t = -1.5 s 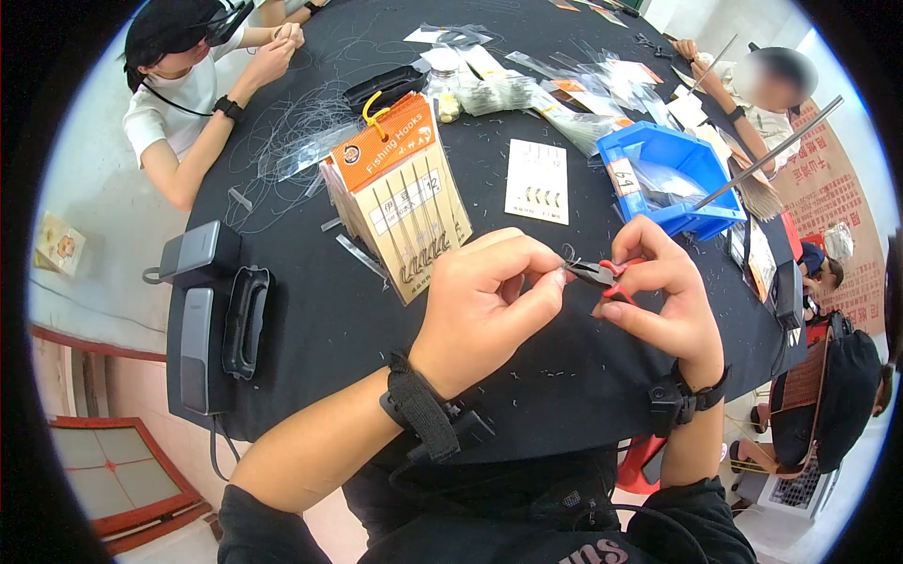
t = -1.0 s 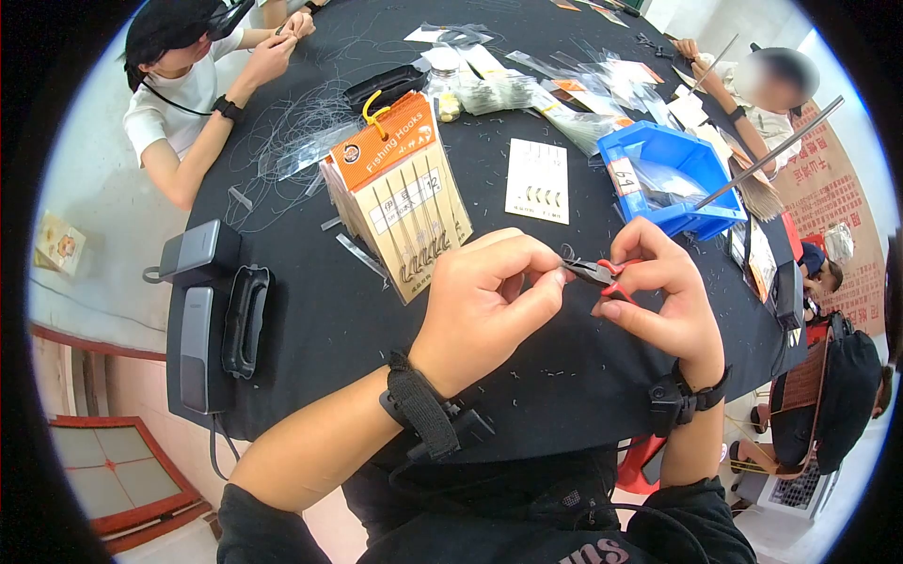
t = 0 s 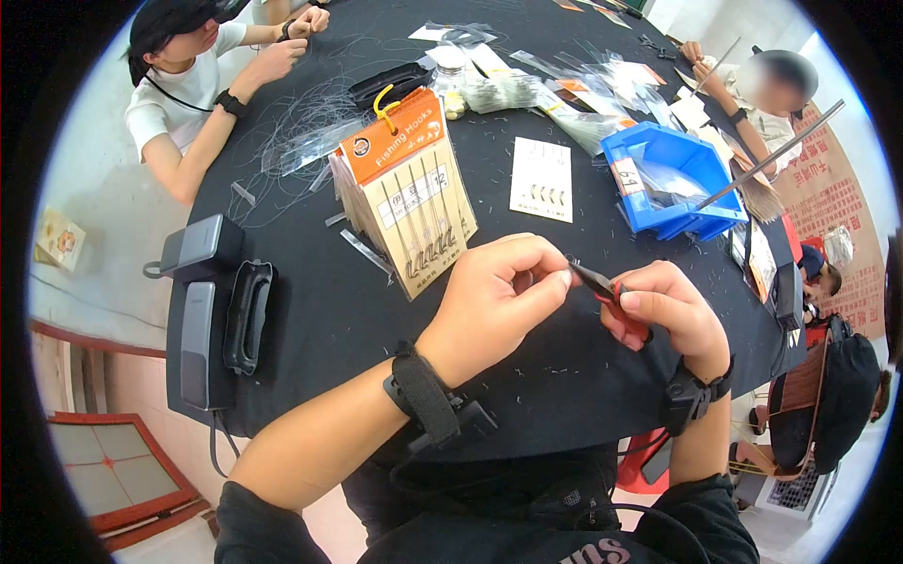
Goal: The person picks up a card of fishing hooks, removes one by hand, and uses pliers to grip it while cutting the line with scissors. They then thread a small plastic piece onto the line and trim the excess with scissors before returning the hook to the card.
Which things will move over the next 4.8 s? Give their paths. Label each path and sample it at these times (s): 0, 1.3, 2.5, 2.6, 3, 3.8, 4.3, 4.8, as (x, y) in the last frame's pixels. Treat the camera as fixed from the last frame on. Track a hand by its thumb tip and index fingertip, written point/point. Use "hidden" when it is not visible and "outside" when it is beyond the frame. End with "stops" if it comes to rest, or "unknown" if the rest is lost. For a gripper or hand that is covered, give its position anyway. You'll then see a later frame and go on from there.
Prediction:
red-handled pliers: (612, 295) (629, 303) (620, 241) (609, 248) (590, 272) stops
fishing hook with line: (573, 264) (581, 275) (572, 258) (572, 257) (573, 259) (586, 287) stops
left hand: (563, 279)/(562, 284) (570, 289)/(571, 298) (563, 271)/(566, 279) (564, 270)/(566, 278) (565, 270)/(568, 277) (577, 296)/(578, 304) stops
right hand: (624, 296)/(627, 335) (641, 277)/(677, 319) (618, 264)/(625, 261) (607, 275)/(619, 266) (598, 297)/(608, 278) (597, 289)/(596, 270) (602, 290)/(598, 277) (605, 292)/(605, 283)

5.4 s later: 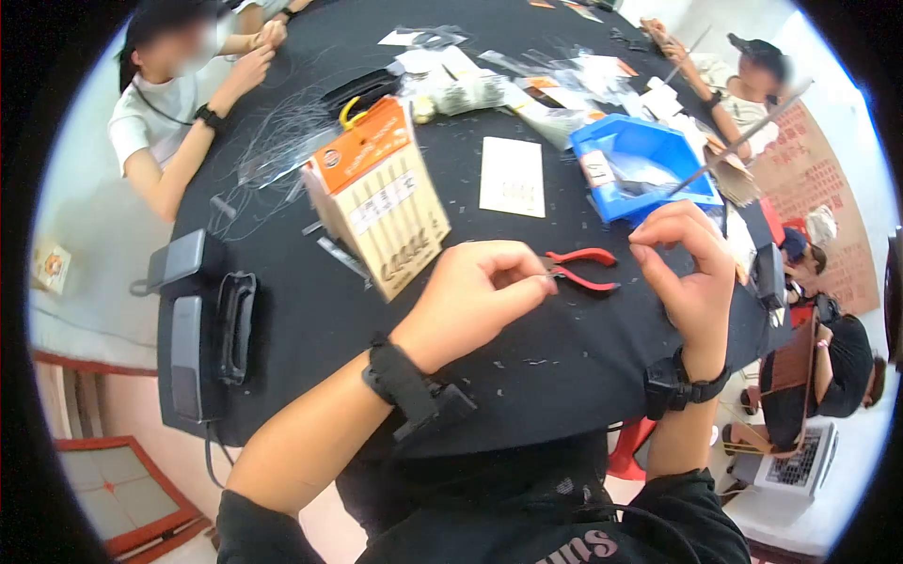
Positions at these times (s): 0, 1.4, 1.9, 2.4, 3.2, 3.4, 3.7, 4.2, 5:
black scissors: hidden (662, 338) (607, 344) (571, 353) (593, 329) (635, 331) (632, 379) (604, 389) (584, 397)
fishing hook with line: (553, 283) (552, 276) (548, 267) (564, 282) (550, 274) (572, 300) (587, 351) (579, 350) (577, 351)
left hand: (543, 286)/(546, 291) (544, 282)/(547, 289) (541, 272)/(546, 277) (553, 286)/(559, 290) (542, 280)/(544, 288) (557, 311)/(557, 320) (569, 353)/(565, 361) (564, 355)/(563, 361) (561, 351)/(560, 359)
right hand: (643, 251)/(644, 236) (655, 358)/(668, 347) (609, 366)/(640, 334) (578, 384)/(605, 345) (588, 358)/(609, 346) (598, 342)/(625, 316) (581, 366)/(618, 343) (582, 361)/(596, 355) (582, 367)/(588, 364)

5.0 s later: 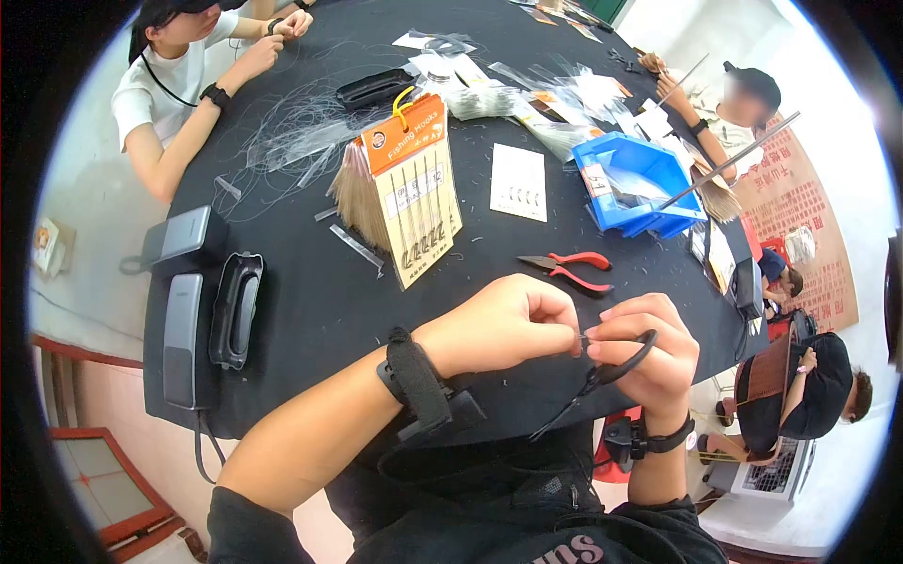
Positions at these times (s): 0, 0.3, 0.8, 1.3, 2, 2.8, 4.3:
black scissors: (593, 382) (630, 361) (615, 370) (600, 357) (603, 357) (609, 354) (611, 346)
fishing hook with line: (584, 341) (584, 329) (579, 288) (586, 298) stops
left hand: (568, 342)/(566, 350) (571, 331)/(569, 340) (567, 297)/(568, 299) (570, 307)/(571, 311) (569, 312)/(571, 315) stops
right hand: (588, 355)/(597, 350) (613, 336)/(631, 327) (594, 393)/(616, 352) (584, 396)/(620, 387) (587, 391)/(620, 384) (603, 388)/(633, 382) (612, 379)/(633, 377)

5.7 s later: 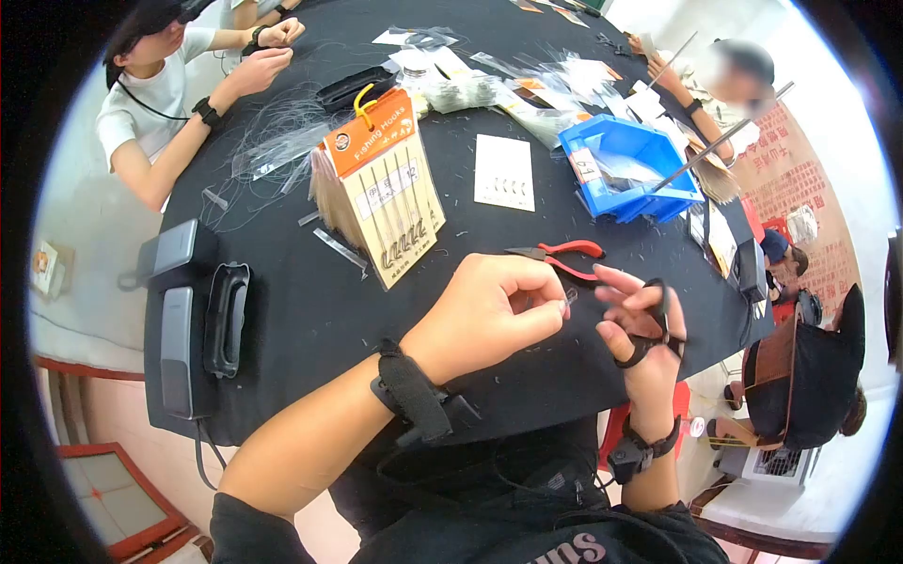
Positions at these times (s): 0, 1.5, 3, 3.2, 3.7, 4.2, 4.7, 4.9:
black scissors: (655, 324) (643, 317) (591, 338) stops
right hand: (597, 331)/(620, 310) (605, 346)/(623, 332) (594, 361)/(616, 360) (593, 358)/(616, 359) (591, 357)/(615, 360) stops

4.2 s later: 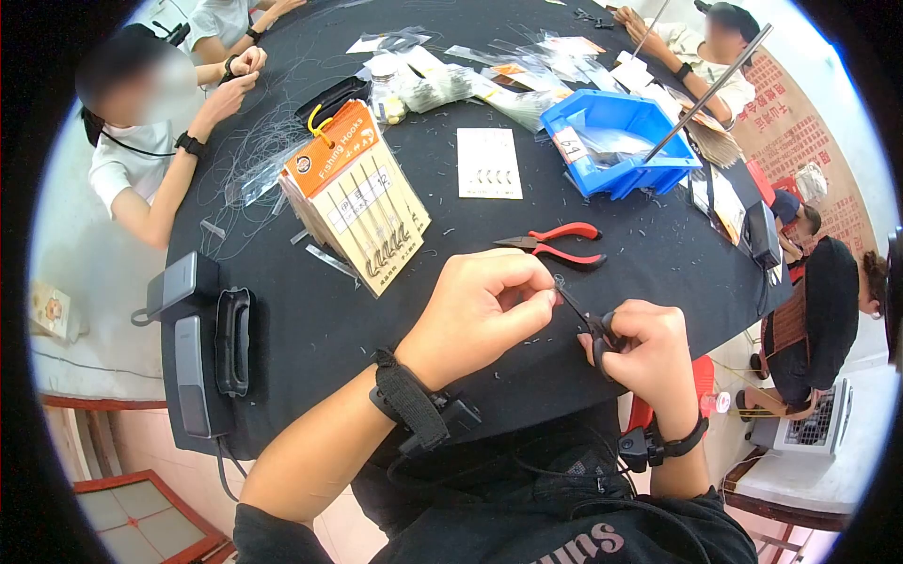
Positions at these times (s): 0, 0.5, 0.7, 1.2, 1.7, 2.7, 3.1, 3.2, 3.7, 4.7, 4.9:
black scissors: (590, 323) (590, 324) (590, 324) (590, 323) (607, 314) (674, 259) (684, 266) (684, 273) (683, 254) hidden hidden
fishing hook with line: (559, 283) (561, 283) (560, 284) (557, 279) (550, 282) (547, 273) (545, 272) (544, 270) (532, 252) (525, 247) (502, 233)
left hand: (545, 299)/(545, 301) (551, 298)/(552, 302) (551, 297)/(552, 301) (547, 296)/(549, 299) (542, 292)/(542, 298) (539, 282)/(541, 289) (537, 279)/(539, 287) (535, 276)/(537, 284) (530, 262)/(534, 269) (513, 250)/(520, 258) (493, 232)/(500, 244)
right hand: (594, 341)/(612, 339) (591, 340)/(612, 339) (591, 339)/(613, 341) (588, 340)/(615, 342) (591, 333)/(626, 344) (663, 282)/(695, 302) (665, 279)/(688, 305) (665, 280)/(673, 309) (679, 282)/(692, 298) (646, 259)/(642, 232) (568, 190)/(548, 173)

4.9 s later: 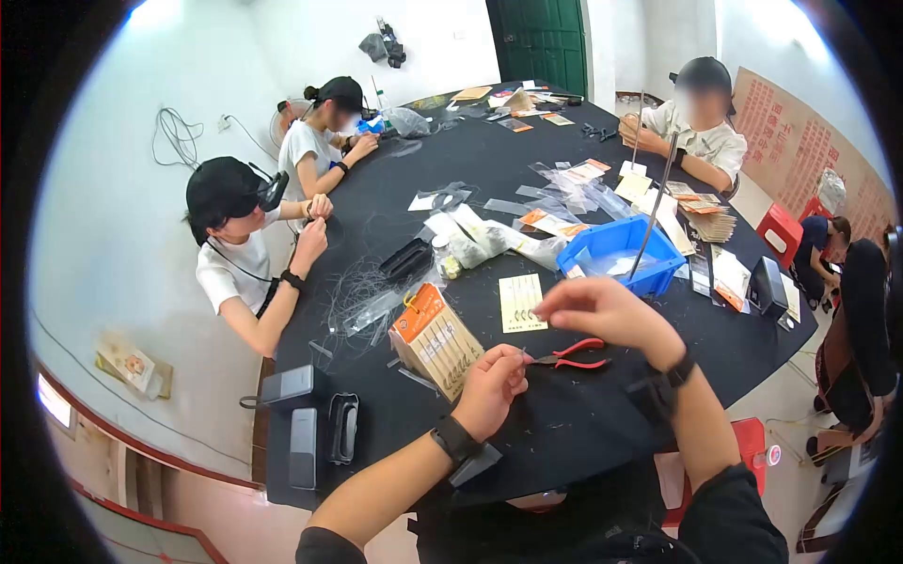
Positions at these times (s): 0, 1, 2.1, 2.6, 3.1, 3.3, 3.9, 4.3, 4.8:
fishing hook with line: (525, 355) (525, 357) (551, 328) (542, 351) (536, 362) (536, 364) (542, 372) stops
left hand: (519, 355)/(525, 362) (516, 361)/(523, 364) (499, 357)/(510, 345) (521, 362)/(534, 343) (527, 368)/(535, 369) (530, 369)/(535, 370) (533, 374)/(536, 379) stops
right hand: (555, 324)/(544, 315) (532, 353)/(531, 347) (574, 299)/(576, 298) (552, 344)/(553, 338) (545, 360)/(542, 351) (544, 363)/(541, 352) (549, 317)/(543, 305) (535, 292)/(511, 291) (509, 290)/(502, 270)

